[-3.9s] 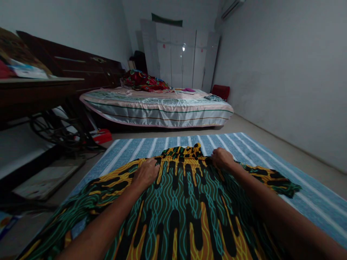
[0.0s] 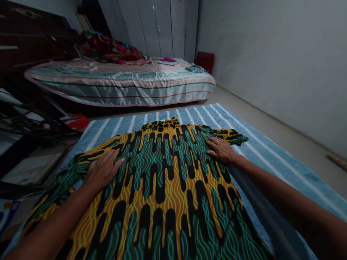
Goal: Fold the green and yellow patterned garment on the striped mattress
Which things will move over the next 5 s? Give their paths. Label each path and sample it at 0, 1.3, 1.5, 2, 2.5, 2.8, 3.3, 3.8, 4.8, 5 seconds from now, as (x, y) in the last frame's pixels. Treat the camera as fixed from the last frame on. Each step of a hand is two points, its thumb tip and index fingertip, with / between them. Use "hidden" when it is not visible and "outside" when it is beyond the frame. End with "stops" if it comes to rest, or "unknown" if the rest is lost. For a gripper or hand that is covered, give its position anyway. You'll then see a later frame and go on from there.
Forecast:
green and yellow patterned shirt: (162, 177) (158, 197) (160, 196) (159, 197) (160, 200) (158, 198) (159, 195) (160, 193) (160, 192) (162, 194)
left hand: (120, 160)/(118, 154) (237, 202)/(238, 196) (239, 202)/(236, 191) (240, 201)/(238, 185) (224, 187)/(233, 186) (219, 183)/(228, 179) (218, 179)/(226, 177) (223, 182)/(220, 173) (221, 190)/(219, 194) (230, 189)/(228, 194)
right hand: (207, 153)/(206, 143) outside outside outside outside outside outside outside outside outside

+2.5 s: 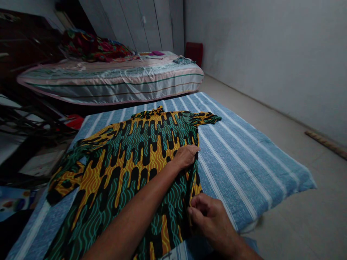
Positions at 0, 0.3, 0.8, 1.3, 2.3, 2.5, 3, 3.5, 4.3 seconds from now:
left hand: (193, 155)/(201, 154) (191, 153)/(198, 150) (189, 150)/(196, 148) (193, 151)/(191, 145) (191, 157)/(189, 159) (196, 154)/(193, 157) (207, 150)/(205, 152) (205, 151)/(204, 153) (203, 153)/(202, 155)
right hand: (190, 210)/(193, 216) (187, 215)/(189, 217) (182, 217)/(178, 215) (177, 219)/(176, 219) (177, 218)/(177, 219) (180, 218)/(179, 218) (196, 198)/(199, 198) (189, 201)/(192, 201) (207, 191)/(216, 201)

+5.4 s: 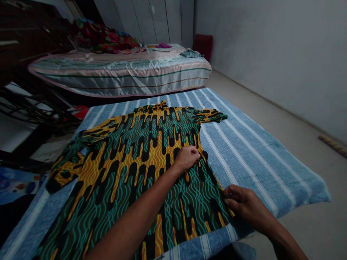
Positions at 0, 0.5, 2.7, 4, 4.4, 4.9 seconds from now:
green and yellow patterned shirt: (143, 153) (143, 153) (152, 163) (148, 160) (146, 155) (143, 153)
left hand: (198, 156)/(198, 157) (193, 158)/(195, 160) (74, 189)/(81, 190) (65, 183)/(70, 190) (91, 166)/(88, 169) (197, 149)/(193, 140)
right hand: (227, 202)/(227, 202) (230, 204)/(228, 203) (205, 157)/(210, 159) (211, 154)/(212, 157) (207, 154)/(208, 156) (207, 153)/(208, 156)

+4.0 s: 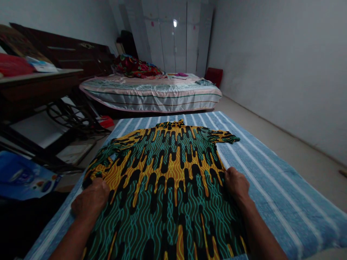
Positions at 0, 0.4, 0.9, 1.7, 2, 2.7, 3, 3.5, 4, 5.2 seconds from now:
green and yellow patterned shirt: (167, 170) (168, 165) (165, 162) (163, 160) (163, 160) (163, 160) (165, 159) (163, 165) (165, 172) (165, 172)
left hand: (103, 180)/(102, 188) (125, 169)/(120, 171) (214, 165)/(209, 156) (212, 167)/(208, 155) (210, 166)/(208, 154) (212, 165)/(204, 153) (206, 164)/(204, 154) (208, 161)/(204, 154) (200, 190)/(198, 179) (205, 219)/(196, 192)
right hand: (227, 172)/(228, 175) (223, 171)/(224, 174) (223, 171)/(224, 174) (217, 159)/(215, 161) (217, 159)/(216, 160) (220, 157)/(218, 159) (209, 156)/(208, 158) (212, 163)/(209, 160) (213, 188)/(211, 181) unknown

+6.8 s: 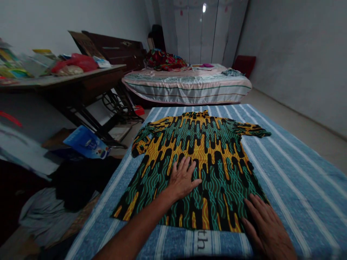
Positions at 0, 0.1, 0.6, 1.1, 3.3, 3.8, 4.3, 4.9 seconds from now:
left hand: (200, 180)/(195, 163) (208, 179)/(203, 163) (236, 156)/(228, 145) (240, 158)/(229, 145) (190, 151)/(185, 145) (181, 146)/(176, 141) (172, 138)/(167, 135) (175, 149)/(170, 143)
right hand: (243, 221)/(244, 202) (243, 221)/(244, 202) (242, 220)/(243, 203) (227, 237)/(220, 221) unknown

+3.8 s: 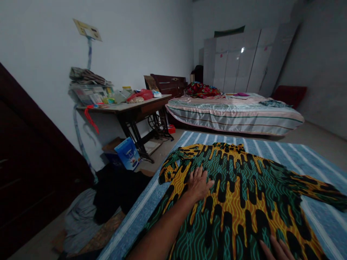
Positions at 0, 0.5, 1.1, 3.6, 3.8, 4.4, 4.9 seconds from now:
green and yellow patterned shirt: (228, 195) (228, 195) (228, 195) (228, 175) (226, 177) (223, 179) (223, 182)
left hand: (213, 182)/(207, 172) (203, 168)/(198, 162) (205, 183)/(200, 172) (223, 149)/(222, 152) (220, 145)/(220, 149) (224, 145)/(226, 146) (225, 145)/(227, 145)

